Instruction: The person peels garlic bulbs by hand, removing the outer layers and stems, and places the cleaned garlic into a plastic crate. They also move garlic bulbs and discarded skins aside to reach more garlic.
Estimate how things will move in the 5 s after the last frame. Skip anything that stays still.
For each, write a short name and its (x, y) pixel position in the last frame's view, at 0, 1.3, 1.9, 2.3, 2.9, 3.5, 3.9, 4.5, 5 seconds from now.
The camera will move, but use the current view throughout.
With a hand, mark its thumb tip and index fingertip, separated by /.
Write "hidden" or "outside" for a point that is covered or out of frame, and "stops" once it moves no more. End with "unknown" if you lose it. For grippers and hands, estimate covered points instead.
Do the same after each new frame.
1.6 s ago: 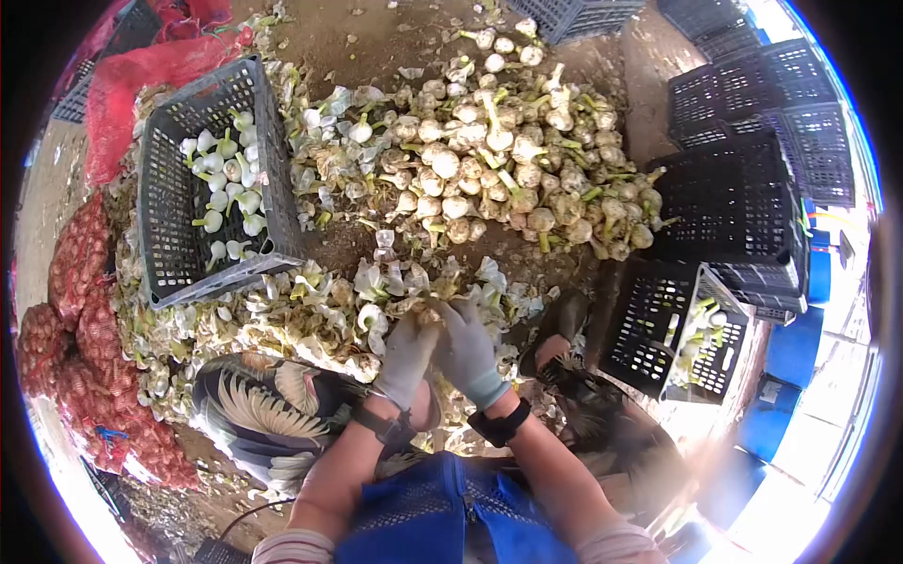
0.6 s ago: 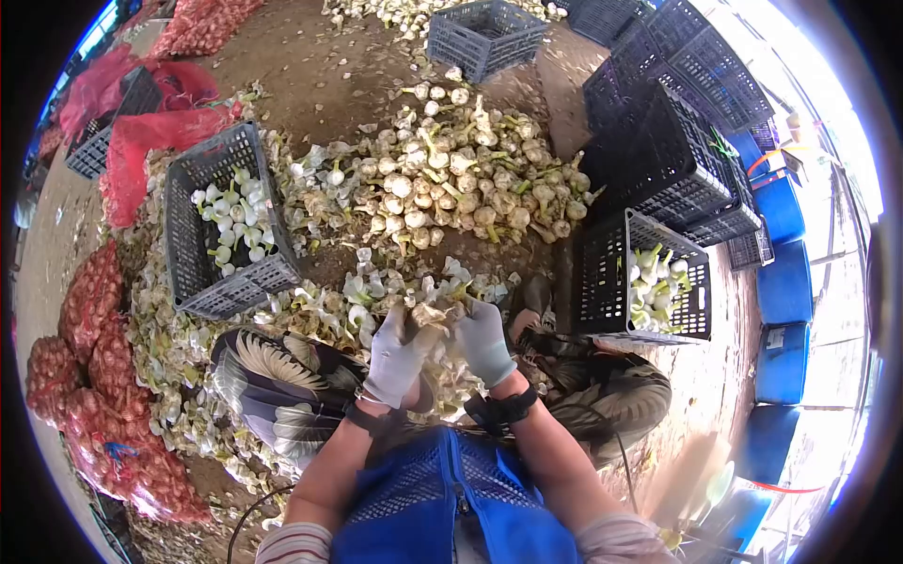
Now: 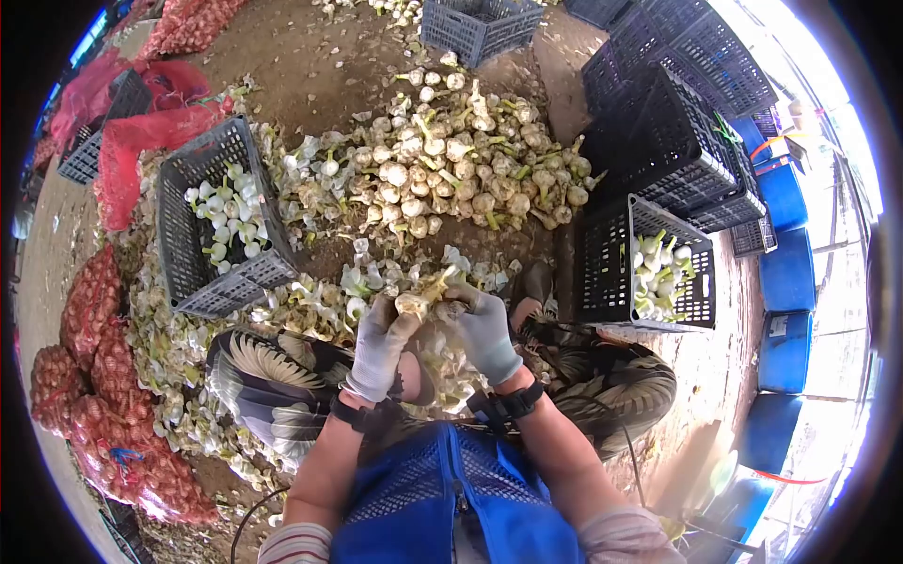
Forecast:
garlic bulb with long pale stem: (412, 303) (425, 300) (426, 303) (435, 303) (436, 301) (432, 310) (430, 315) (453, 311) (454, 301)
small knife: (447, 306) (449, 304) (455, 306) (460, 308) (469, 313) hidden hidden hidden hidden
left hand: (416, 313)/(413, 287) (419, 301)/(432, 290) (419, 308)/(429, 299) (441, 314)/(439, 300) (442, 323)/(434, 283) (428, 306)/(426, 301) (429, 311)/(443, 308) (411, 307)/(409, 295) (438, 312)/(431, 305)
right hand: (446, 312)/(437, 294) (443, 300)/(439, 284) (453, 304)/(453, 288) (463, 297)/(454, 287) (466, 304)/(460, 292) (456, 318)/(453, 295) (460, 321)/(453, 300) (478, 313)/(467, 302) (474, 294)/(457, 292)

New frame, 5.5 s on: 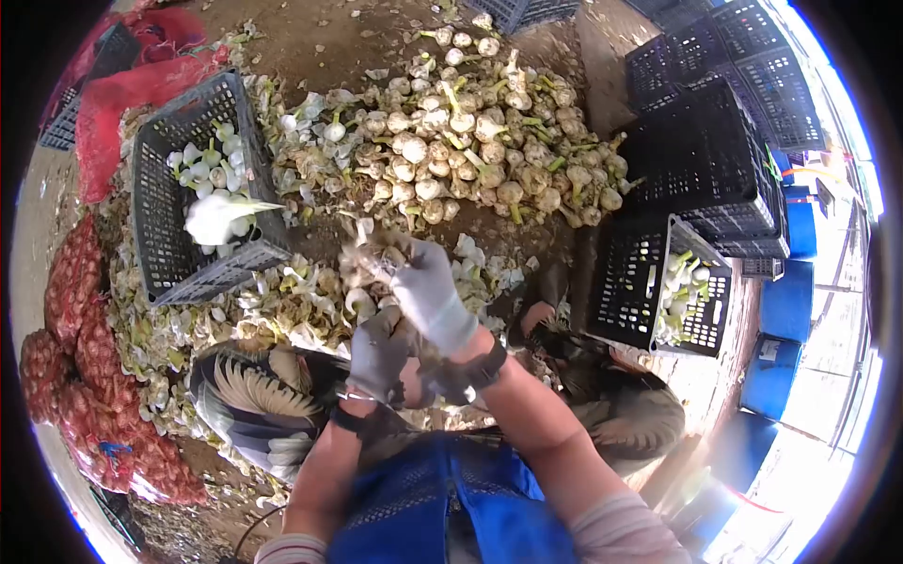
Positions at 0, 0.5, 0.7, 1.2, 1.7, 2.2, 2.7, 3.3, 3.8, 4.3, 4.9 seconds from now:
small garlic bulb with green stem: hidden hidden (427, 235) (417, 300) (433, 322) (453, 374) (497, 307) hidden hidden hidden hidden
small garlic bulb: hidden hidden hidden (451, 221) (451, 221) (451, 221) (451, 221) (451, 221) (446, 226) (413, 292) (427, 324)
small knife: (378, 264) (412, 277) (423, 282) (446, 291) (467, 329) hidden hidden hidden hidden (448, 283) hidden
left hand: (410, 326)/(408, 335) (415, 293)/(412, 300) (410, 302)/(394, 290) (429, 315)/(416, 291) (448, 334)/(439, 314) (447, 344)/(482, 354) (428, 354)/(433, 340) (448, 325)/(439, 325) (421, 285)/(414, 275) (428, 302)/(409, 273) (407, 315)/(428, 307)
right hand: (371, 253)/(361, 244) (433, 223)/(437, 202) (441, 246)/(443, 227) (452, 294)/(448, 275) (461, 328)/(453, 314) (466, 341)/(450, 315) (526, 297)/(509, 295) (612, 272)/(596, 259) (455, 237)/(445, 219) (448, 282)/(444, 265) (465, 336)/(450, 313)

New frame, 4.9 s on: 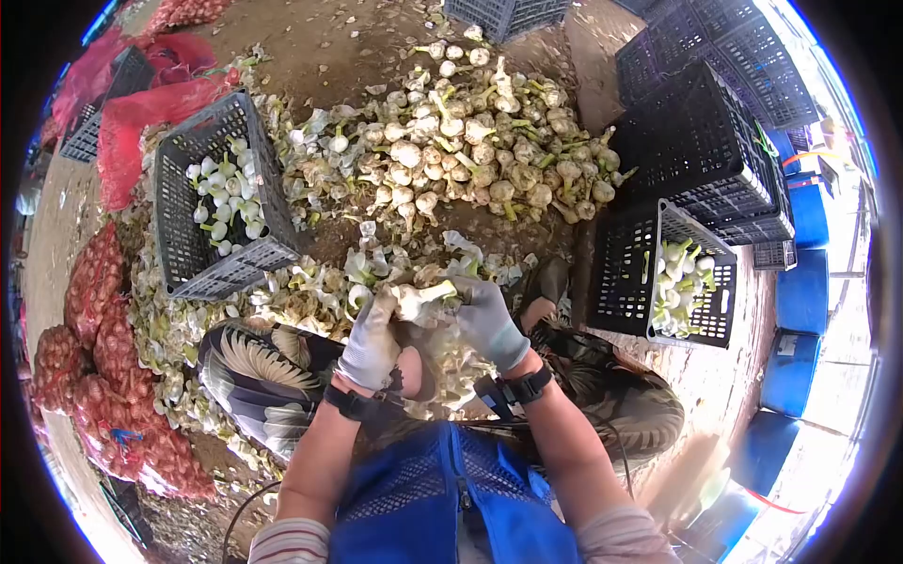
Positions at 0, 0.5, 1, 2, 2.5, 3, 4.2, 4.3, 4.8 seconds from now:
small garlic bulb: (409, 302) (423, 313) (450, 288) hidden hidden hidden hidden hidden hidden
round garlic bulb with stem: (426, 203) (426, 203) (426, 203) (426, 200) (382, 255) (402, 279) (434, 325) (425, 315) (471, 290)
small knife: hidden hidden hidden hidden (426, 259) (449, 289) hidden hidden hidden
left hand: (390, 292)/(411, 287) (405, 294)/(428, 284) (435, 314)/(421, 309) (405, 274)/(404, 263) (393, 266)/(383, 247) (410, 299)/(402, 261) (424, 294)/(454, 303) (412, 293)/(441, 296) (390, 324)/(393, 314)
right hand: (445, 313)/(429, 290) (457, 318)/(446, 293) (476, 284)/(473, 273) (429, 202)/(437, 198) (425, 251)/(435, 215) (441, 286)/(434, 273) (456, 296)/(456, 252) (463, 306)/(464, 270) (498, 283)/(480, 274)

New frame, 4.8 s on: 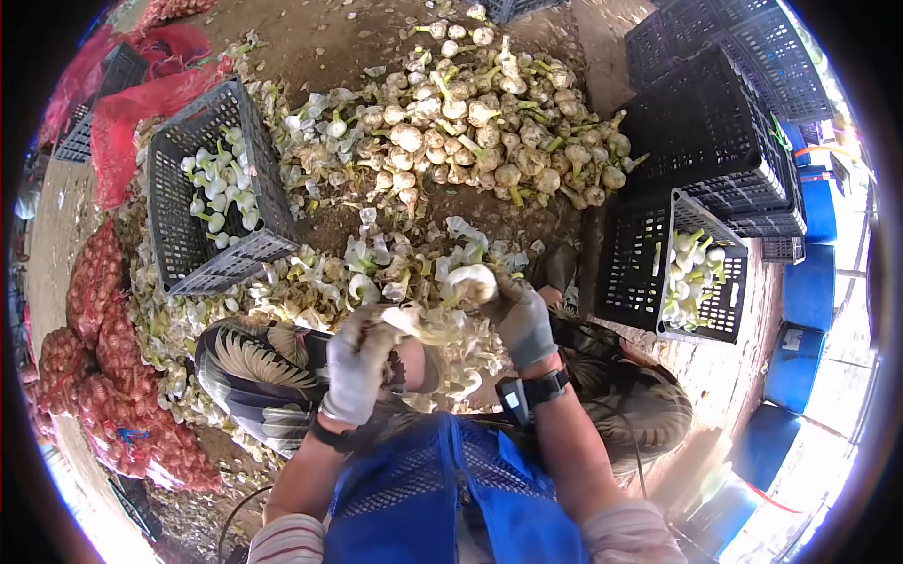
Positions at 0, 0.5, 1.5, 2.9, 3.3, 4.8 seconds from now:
round garlic bulb with stem: (476, 283) (476, 291) (447, 243) hidden hidden hidden
small slim garlic bulb: (408, 196) (408, 196) (408, 196) (404, 278) (398, 294) hidden
left hand: (389, 325)/(392, 314) (447, 322)/(443, 311) (397, 288)/(405, 285) (401, 285)/(394, 262) (384, 288)/(402, 284) (305, 216)/(329, 238)
right hand: (504, 276)/(485, 266) (500, 280)/(482, 268) (473, 233)/(452, 229) (442, 277)/(432, 261) (440, 301)/(424, 275) (478, 237)/(484, 237)

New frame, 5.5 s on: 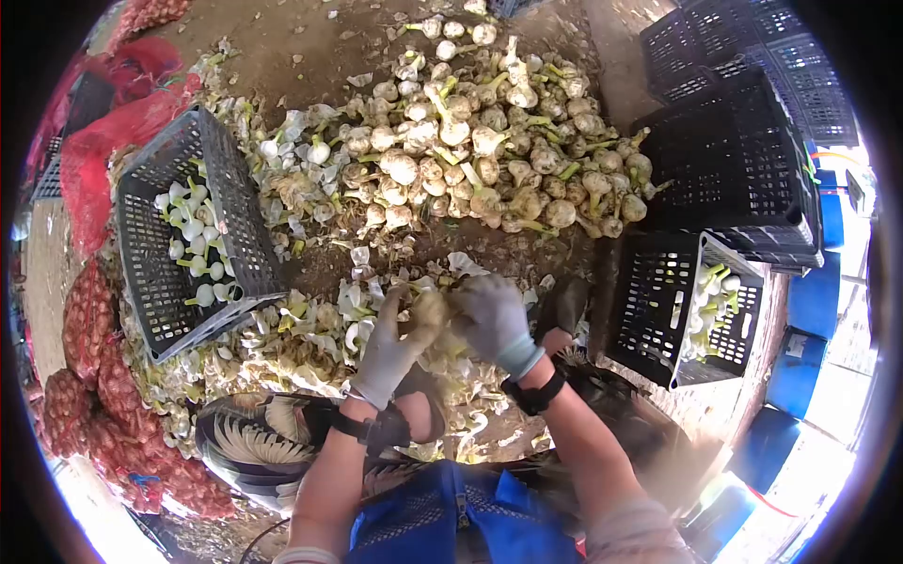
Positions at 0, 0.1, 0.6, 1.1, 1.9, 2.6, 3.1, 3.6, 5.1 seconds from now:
garlic bulb with thick green stem: (429, 309) (413, 329) (418, 363) (437, 431) (492, 351) hidden hidden hidden hidden
garlic bulb with brownish skin: hidden hidden (525, 263) (525, 263) (525, 263) (496, 302) (473, 331) (464, 377) (484, 364)
left hand: (428, 326)/(409, 291) (425, 343)/(413, 307) (420, 389)/(422, 347) (446, 435)/(460, 399) (408, 389)/(378, 352) (466, 369)/(456, 336) (466, 360)/(453, 311) (467, 400)/(461, 351) (469, 375)/(465, 341)
right hand: (466, 305)/(456, 294) (471, 302)/(467, 286) (467, 362)/(458, 339) (462, 392)/(444, 360) (532, 347)/(511, 336) (526, 257)/(525, 239) (479, 333)/(472, 312) (482, 393)/(470, 378) (498, 402)/(499, 384)

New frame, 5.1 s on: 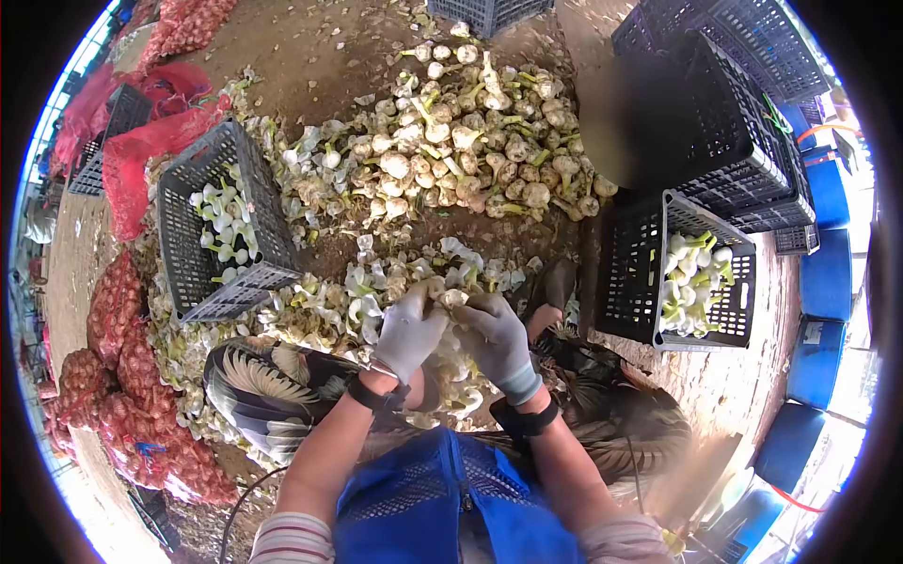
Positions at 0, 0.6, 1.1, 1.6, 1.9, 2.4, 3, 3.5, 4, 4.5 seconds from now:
garlic bulb with brownish skin: (451, 299) (484, 310) (491, 302) (481, 313) (491, 328) (485, 324) (481, 325) (486, 328) (689, 273) hidden
dirty round garlic bulb: (535, 195) (535, 195) (535, 195) (535, 195) (535, 195) (535, 195) (535, 195) (535, 195) (535, 195) (516, 205)
small knife: hidden hidden hidden (507, 303) (513, 306) (507, 314) (500, 323) (519, 317) (633, 250) hidden
left hand: (439, 309)/(436, 282) (448, 371)/(441, 366) (463, 332)/(447, 335) (450, 329)/(466, 291) (475, 331)/(479, 308) (480, 338)/(465, 339) (459, 342)/(457, 345) (447, 331)/(450, 332) (437, 319)/(438, 318) (451, 285)/(452, 278)
right hand: (464, 332)/(461, 311) (509, 302)/(505, 294) (520, 294)/(512, 292) (504, 302)/(499, 295) (511, 301)/(501, 298) (508, 310)/(506, 309) (496, 319)/(504, 311) (520, 308)/(504, 313) (655, 278)/(640, 258) (524, 211)/(524, 189)

